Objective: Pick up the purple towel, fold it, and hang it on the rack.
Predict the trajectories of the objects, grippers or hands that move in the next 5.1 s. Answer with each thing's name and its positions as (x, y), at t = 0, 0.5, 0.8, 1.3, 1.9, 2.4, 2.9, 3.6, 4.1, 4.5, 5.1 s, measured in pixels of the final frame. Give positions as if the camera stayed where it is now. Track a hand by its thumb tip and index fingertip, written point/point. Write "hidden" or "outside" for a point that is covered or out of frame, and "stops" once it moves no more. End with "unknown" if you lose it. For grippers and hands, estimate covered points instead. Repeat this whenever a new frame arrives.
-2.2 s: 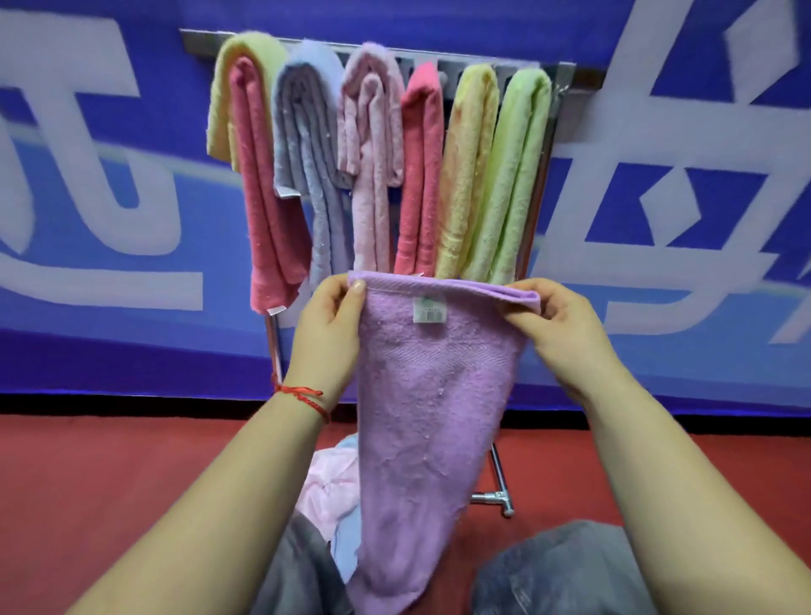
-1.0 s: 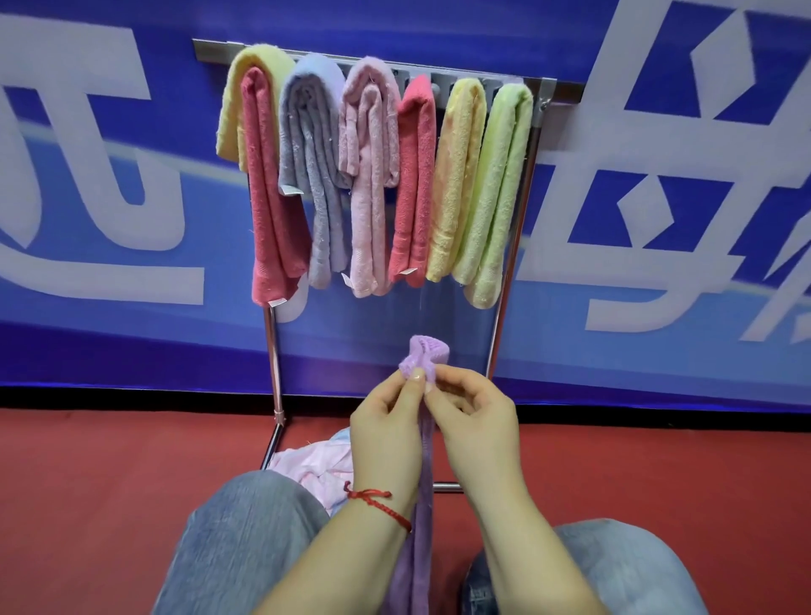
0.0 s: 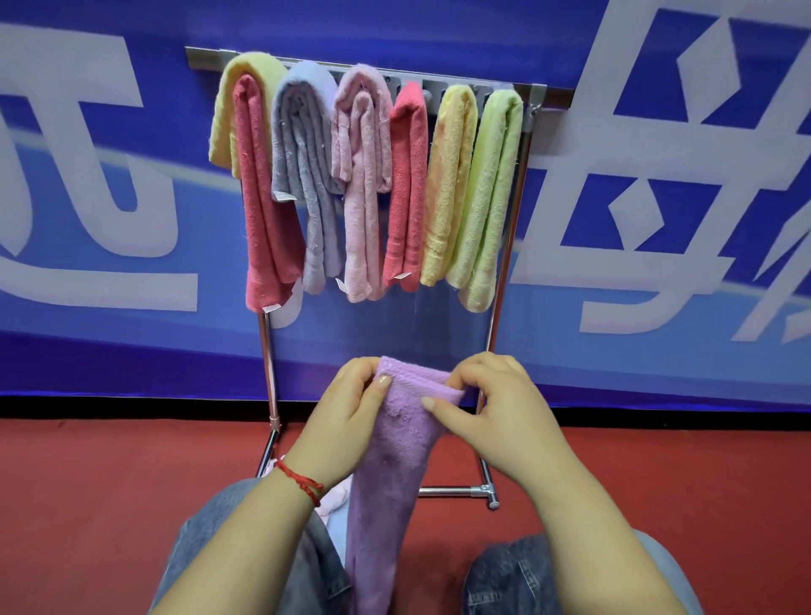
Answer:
purple towel: (390, 476) (418, 476) (424, 471) (435, 443) (396, 440) (434, 443) (409, 457) (424, 424) (397, 402) (428, 327) (408, 337)
left hand: (389, 373)/(404, 376) (402, 368)/(419, 363) (403, 364)/(411, 360) (433, 367)/(448, 374) (368, 268)/(400, 284) (435, 423)/(449, 430) (408, 330)/(419, 334) (425, 338)/(438, 350) (421, 253)/(440, 257) (430, 212)/(442, 224) (419, 171)/(436, 168)
right hand: (420, 404)/(446, 406) (436, 389)/(430, 378) (439, 369)/(431, 362) (467, 308)/(435, 319) (393, 405)/(380, 393) (464, 312)/(452, 311) (469, 334)/(393, 382) (437, 315)/(421, 318) (406, 406)/(405, 386) (431, 363)/(438, 351) (399, 384)/(401, 353)

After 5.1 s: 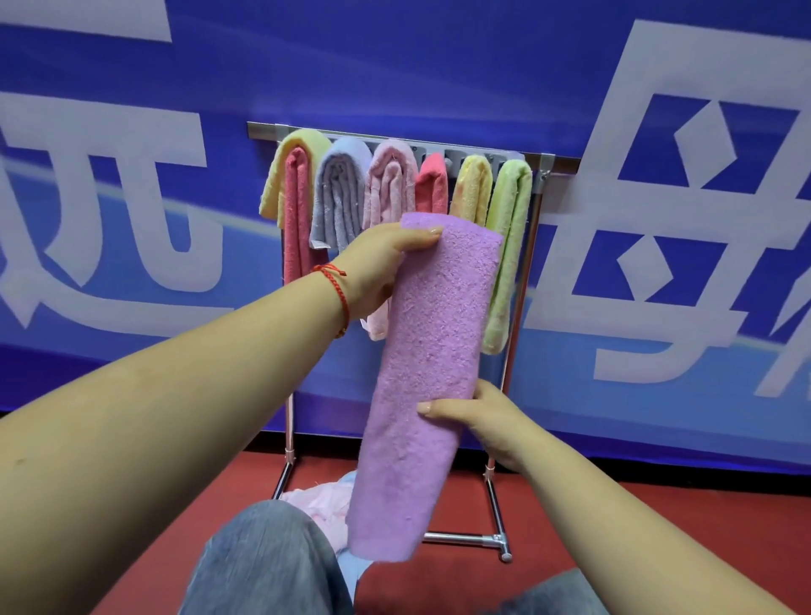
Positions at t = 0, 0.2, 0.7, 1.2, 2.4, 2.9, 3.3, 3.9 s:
purple towel: (424, 374) (425, 361) (391, 404) (397, 410) (413, 440) (434, 436) (453, 408) (435, 397)
left hand: (438, 236)/(453, 234) (431, 222)/(444, 222) (376, 263)/(377, 264) (375, 283)/(386, 280) (420, 311)/(436, 316) (437, 333)/(440, 337) (445, 303)/(461, 306) (447, 275)/(458, 278)
right hand: (415, 416)/(417, 388) (404, 438)/(396, 411) (398, 528)/(394, 505) (412, 517)/(413, 505) (462, 348)/(471, 332) (491, 321)/(487, 320) (477, 300)/(466, 299) (446, 375)/(437, 388)

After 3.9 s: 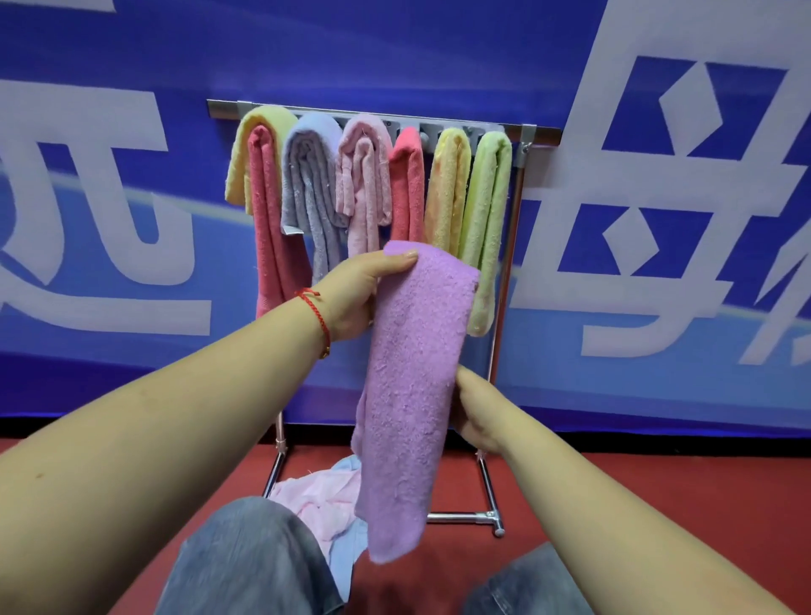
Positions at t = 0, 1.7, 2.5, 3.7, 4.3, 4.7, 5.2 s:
purple towel: (412, 387) (425, 354) (400, 247) (435, 149) (419, 139) (415, 129) (419, 145)
left hand: (418, 258)/(429, 261) (413, 370)/(417, 345) (391, 178)/(399, 177) (377, 128)/(379, 129) (397, 100)/(399, 97) (397, 125)/(397, 118) (401, 125)/(405, 116)
right hand: (424, 363)/(414, 377) (423, 317)/(389, 330) (416, 228)/(402, 211) (433, 109)/(420, 107) (426, 118)/(423, 119) (435, 180)/(433, 192) (420, 244)/(421, 224)

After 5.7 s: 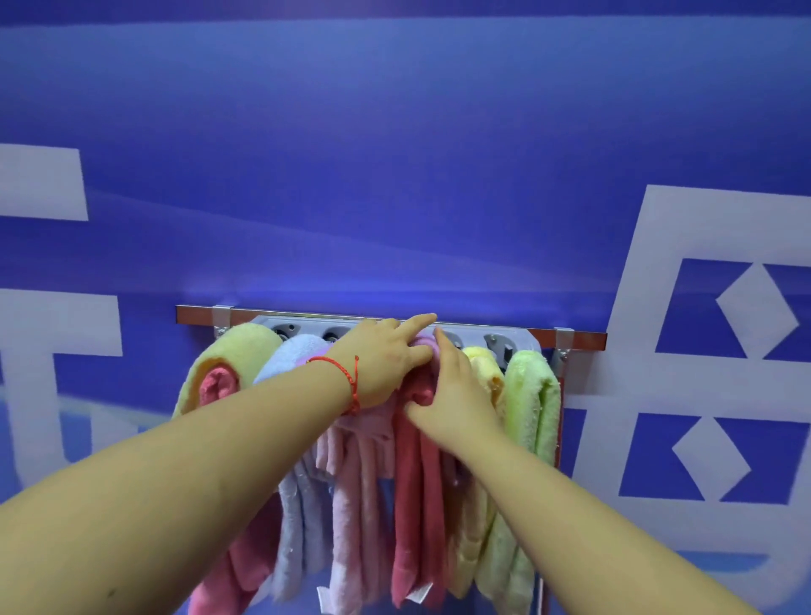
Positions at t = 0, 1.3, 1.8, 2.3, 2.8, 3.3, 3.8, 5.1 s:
purple towel: (428, 355) (424, 369) (420, 370) (424, 358) (426, 356) (425, 349) (421, 361) (407, 356)
left hand: (395, 378)/(402, 366) (423, 430)/(420, 385) (413, 421)/(398, 405) (416, 361)/(403, 354) (409, 374)/(400, 347) (412, 355)/(413, 344) (402, 384)/(398, 356) outside
right hand: (406, 389)/(432, 330) (442, 386)/(446, 360) (440, 372)/(429, 340) (449, 356)/(439, 342) (444, 357)/(433, 335) (448, 339)/(442, 332) (439, 374)/(441, 339) outside

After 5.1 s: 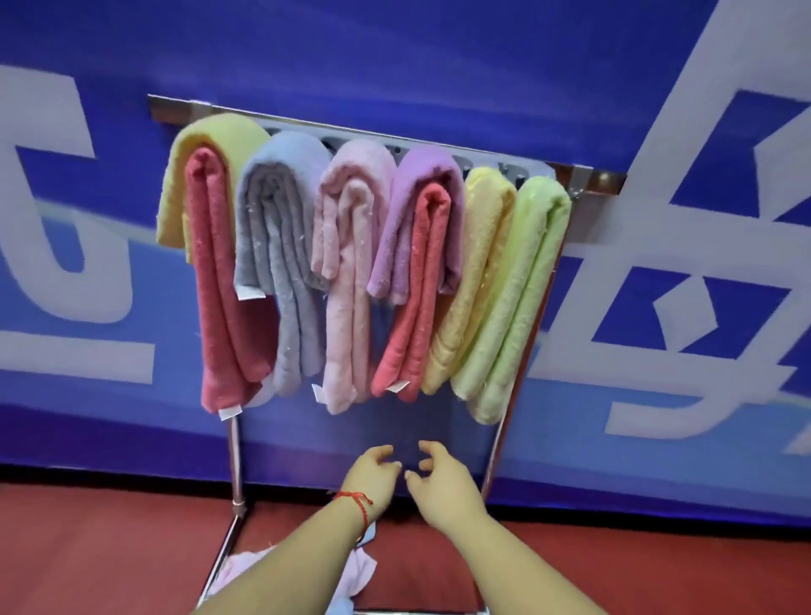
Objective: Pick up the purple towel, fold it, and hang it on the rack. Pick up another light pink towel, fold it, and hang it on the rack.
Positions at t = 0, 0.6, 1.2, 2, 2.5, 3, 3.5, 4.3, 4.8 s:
light pink towel: (298, 573) (298, 573) (298, 573) (292, 571) (298, 565) (375, 600) outside outside outside
left hand: (396, 469)/(391, 450) outside outside outside/(286, 606) (332, 609)/(331, 610) (366, 579)/(358, 579) outside outside outside
right hand: (407, 470)/(418, 439) (368, 609)/(376, 593) outside outside/(321, 581) (348, 593)/(351, 589) (426, 566)/(422, 580) outside outside outside

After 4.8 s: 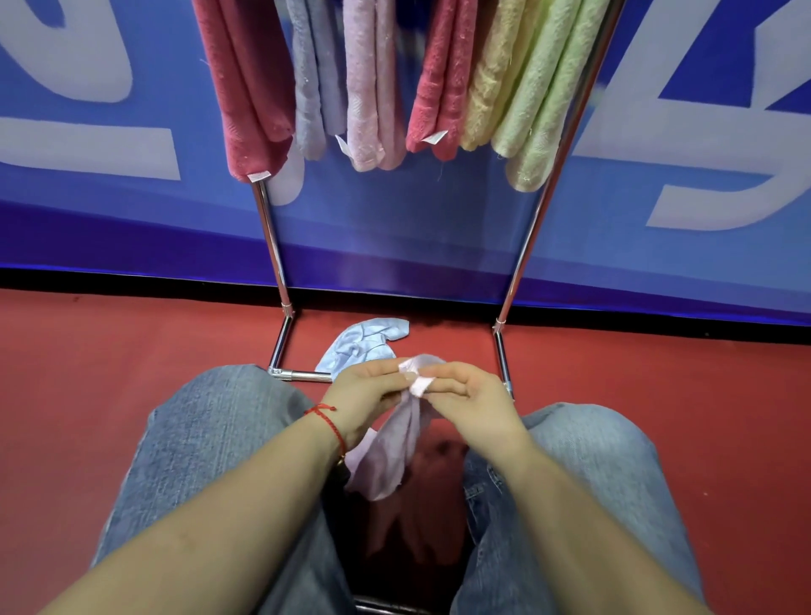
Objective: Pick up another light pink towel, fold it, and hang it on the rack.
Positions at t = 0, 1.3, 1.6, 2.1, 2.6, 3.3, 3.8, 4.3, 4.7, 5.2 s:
light pink towel: (393, 437) (377, 412) (373, 422) (390, 358) (449, 281) (405, 371) (395, 429) (399, 439) (393, 462) (371, 466)
left hand: (413, 381)/(423, 369) (357, 356)/(368, 352) (348, 365)/(352, 361) (312, 175)/(323, 177) outside (308, 155)/(326, 158) (326, 258)/(296, 306) (398, 239)/(426, 246) (412, 260)/(422, 237) (385, 245)/(398, 226)
right hand: (422, 394)/(415, 378) (448, 386)/(445, 387) (461, 375)/(476, 395) (483, 243)/(513, 252) outside (547, 171)/(563, 211) (487, 270)/(513, 292) (433, 242)/(460, 273) (414, 278)/(393, 275) (408, 293)/(377, 244)

